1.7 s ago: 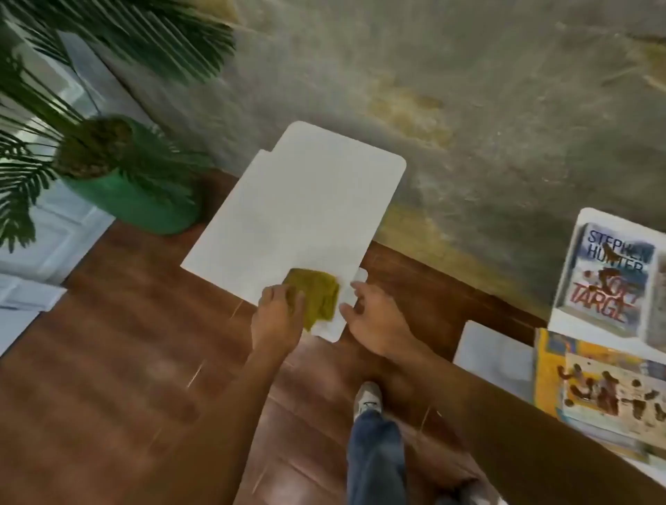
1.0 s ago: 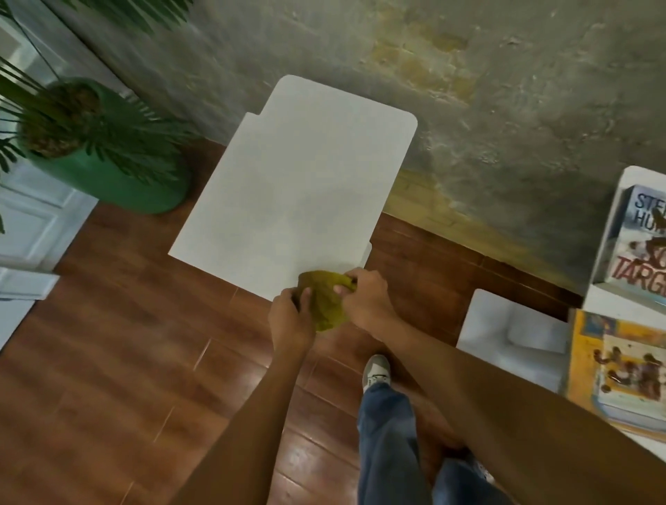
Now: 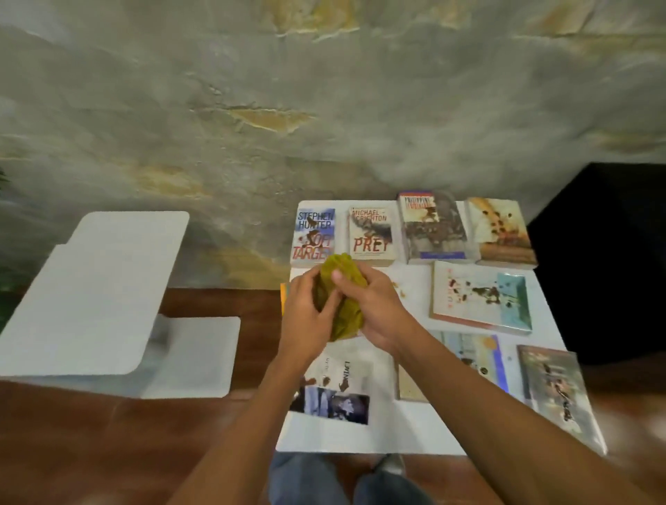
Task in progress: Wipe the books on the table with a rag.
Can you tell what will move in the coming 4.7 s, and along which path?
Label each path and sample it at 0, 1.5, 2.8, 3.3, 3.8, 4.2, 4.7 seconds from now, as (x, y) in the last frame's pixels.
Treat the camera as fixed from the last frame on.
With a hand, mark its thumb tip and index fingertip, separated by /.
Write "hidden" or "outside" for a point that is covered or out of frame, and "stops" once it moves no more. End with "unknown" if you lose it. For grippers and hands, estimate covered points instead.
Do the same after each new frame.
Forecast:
yellow-green rag: (342, 292) (527, 274) (465, 242) (463, 240) (456, 240) (456, 231) (452, 242)
left hand: (337, 285)/(329, 268) (453, 257)/(443, 250) (422, 259)/(409, 231) stops
right hand: (335, 272)/(329, 266) (519, 241)/(506, 244) (464, 243)/(463, 237) (461, 244)/(461, 237) (455, 245)/(454, 236) (454, 234)/(455, 225) (451, 247)/(449, 240)

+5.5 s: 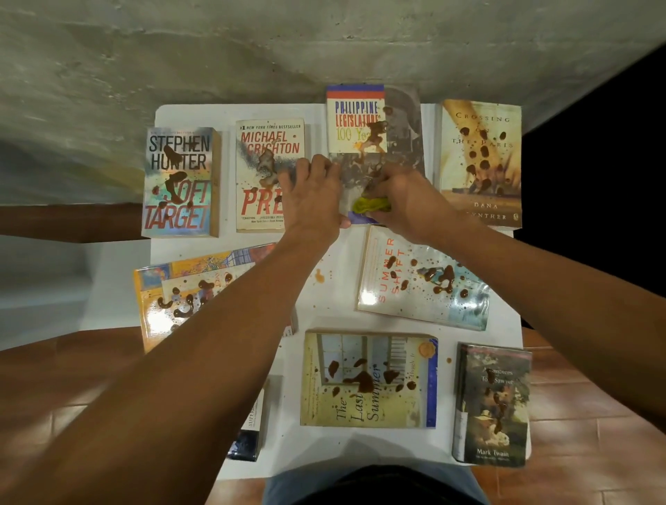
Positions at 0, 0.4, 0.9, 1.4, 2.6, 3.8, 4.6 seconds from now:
yellow-green rag: (371, 205) (373, 206) (388, 207) (409, 180) (408, 136) (405, 96) (392, 97)
right hand: (372, 212)/(370, 199) (374, 214)/(374, 200) (387, 216)/(386, 200) (403, 190)/(407, 174) (400, 144)/(416, 134) (393, 101)/(410, 91) (383, 102)/(394, 101)

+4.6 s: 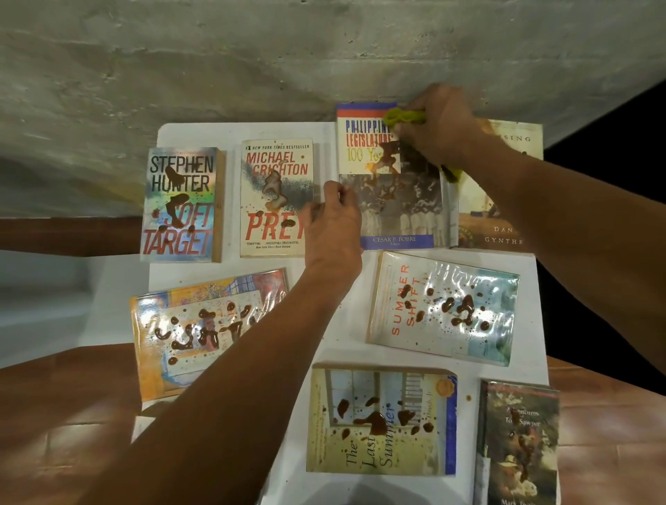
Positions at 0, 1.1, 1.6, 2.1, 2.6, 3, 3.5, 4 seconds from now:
yellow-green rag: (406, 117) (431, 150) (420, 227) (396, 223) (418, 204) (400, 212) (419, 200) (411, 202)
left hand: (350, 247)/(347, 187) (353, 248)/(347, 193) (355, 246)/(348, 192) (353, 243)/(342, 181) (363, 242)/(343, 184) (363, 242)/(342, 185) stops
right hand: (396, 121)/(407, 120) (422, 157)/(428, 144) (414, 238)/(415, 225) (388, 230)/(389, 213) (409, 210)/(427, 202) (387, 217)/(394, 203) (407, 211)/(414, 190) (405, 206)/(423, 192)

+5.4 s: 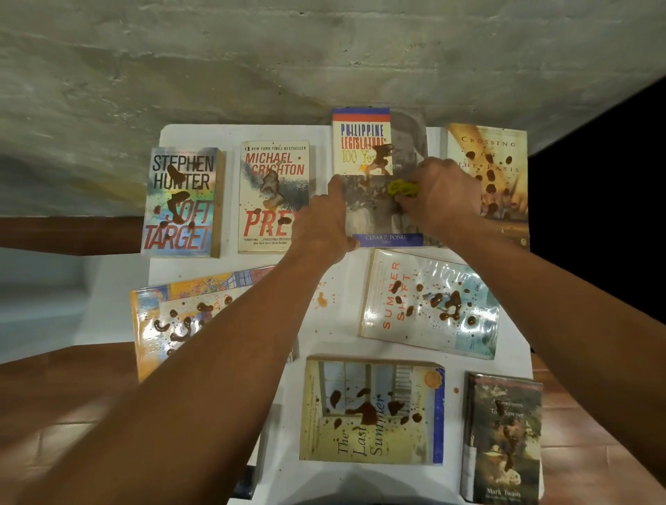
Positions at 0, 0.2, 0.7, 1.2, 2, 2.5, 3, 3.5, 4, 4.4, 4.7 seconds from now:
yellow-green rag: (403, 188) (386, 209) (400, 194) (395, 193) (404, 181) (396, 186) (396, 199) (375, 195) (392, 191) (411, 174) (409, 171)
right hand: (402, 190)/(423, 176) (388, 209)/(395, 199) (398, 193)/(403, 176) (387, 198)/(397, 189) (396, 183)/(409, 171) (387, 188)/(399, 175) (386, 201)/(391, 184) (363, 197)/(376, 183) (383, 193)/(392, 183) (397, 179)/(413, 168) (397, 174)/(418, 165)

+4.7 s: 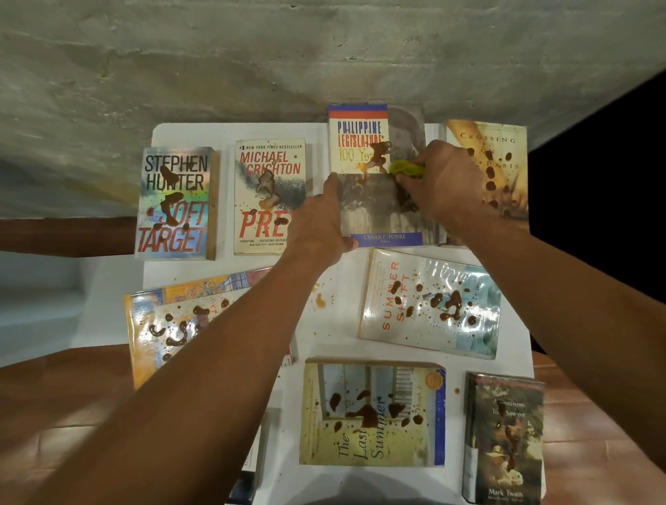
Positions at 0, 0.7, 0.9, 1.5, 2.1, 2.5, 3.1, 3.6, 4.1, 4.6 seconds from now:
yellow-green rag: (408, 169) (405, 161) (398, 168) (404, 161) (406, 144) (405, 133) (400, 130) (400, 124) (398, 131) (403, 132)
right hand: (395, 172)/(416, 163) (395, 164)/(420, 152) (386, 171)/(406, 157) (394, 165)/(415, 155) (398, 148)/(420, 143) (393, 138)/(411, 129) (382, 133)/(397, 121) (383, 129)/(395, 118) (382, 135)/(394, 122) (385, 137)/(396, 123)

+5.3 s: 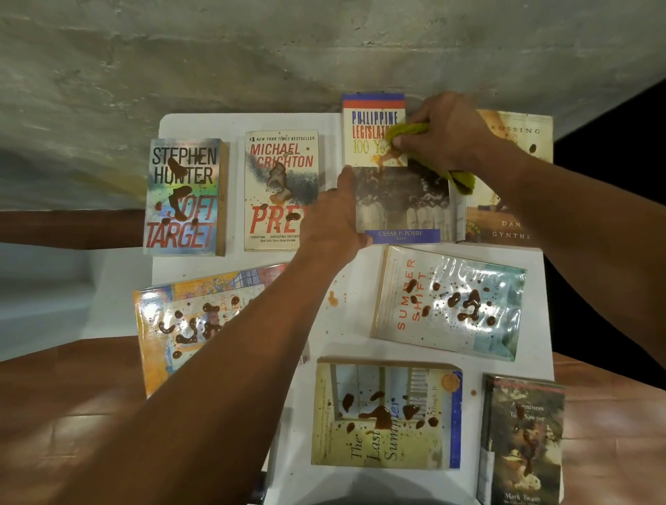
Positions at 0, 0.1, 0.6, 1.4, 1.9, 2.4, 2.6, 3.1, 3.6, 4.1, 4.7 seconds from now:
yellow-green rag: (411, 130) (411, 123) (406, 132) (401, 136) (404, 145) (402, 157) (400, 153) (389, 150) (392, 120) (385, 134) (380, 146)
left hand: (374, 237)/(349, 170) (372, 237)/(348, 169) (375, 239)/(350, 173) (376, 239)/(355, 177) (375, 240)/(354, 177) (374, 238)/(354, 175) (373, 238)/(351, 173) (374, 238)/(351, 171) (373, 238)/(350, 172) (364, 236)/(344, 185) (370, 236)/(350, 189)
right hand: (390, 137)/(402, 126) (393, 131)/(406, 121) (390, 139)/(402, 125) (385, 143)/(400, 129) (391, 157)/(404, 136) (389, 164)/(405, 140) (388, 159)/(404, 142) (372, 163)/(385, 140) (371, 122)/(393, 108) (367, 146)/(380, 127) (366, 158)/(374, 140)

